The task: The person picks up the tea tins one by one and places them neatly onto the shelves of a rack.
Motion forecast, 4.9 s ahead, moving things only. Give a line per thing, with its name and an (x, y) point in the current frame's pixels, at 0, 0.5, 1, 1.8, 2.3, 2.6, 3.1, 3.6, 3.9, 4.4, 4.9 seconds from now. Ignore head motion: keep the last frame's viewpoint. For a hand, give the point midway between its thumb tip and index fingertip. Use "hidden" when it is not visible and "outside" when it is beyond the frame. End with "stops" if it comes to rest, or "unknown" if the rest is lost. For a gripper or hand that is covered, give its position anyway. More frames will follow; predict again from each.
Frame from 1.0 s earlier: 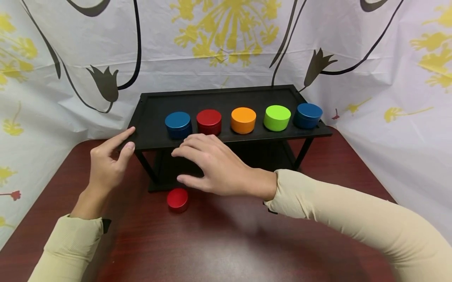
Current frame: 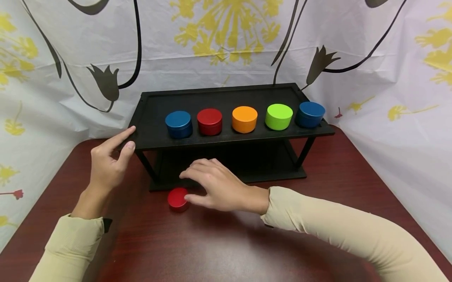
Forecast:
right hand: (186, 188) (186, 194) (184, 196) (179, 199) stops

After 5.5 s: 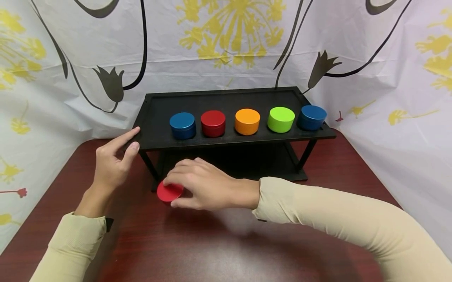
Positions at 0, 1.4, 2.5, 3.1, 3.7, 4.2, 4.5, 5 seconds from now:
red round tea tin: (171, 192) (161, 157) (150, 127) (145, 127) (147, 127) (148, 127) stops
right hand: (171, 197) (160, 161) (149, 130) (145, 129) (148, 129) (149, 129) (150, 127) (163, 124)

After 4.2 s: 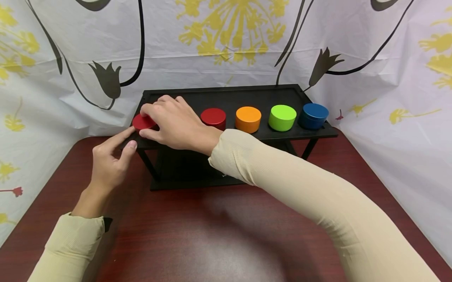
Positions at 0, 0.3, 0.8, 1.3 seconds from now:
right hand: (147, 127) (148, 126) (162, 122) (185, 124)

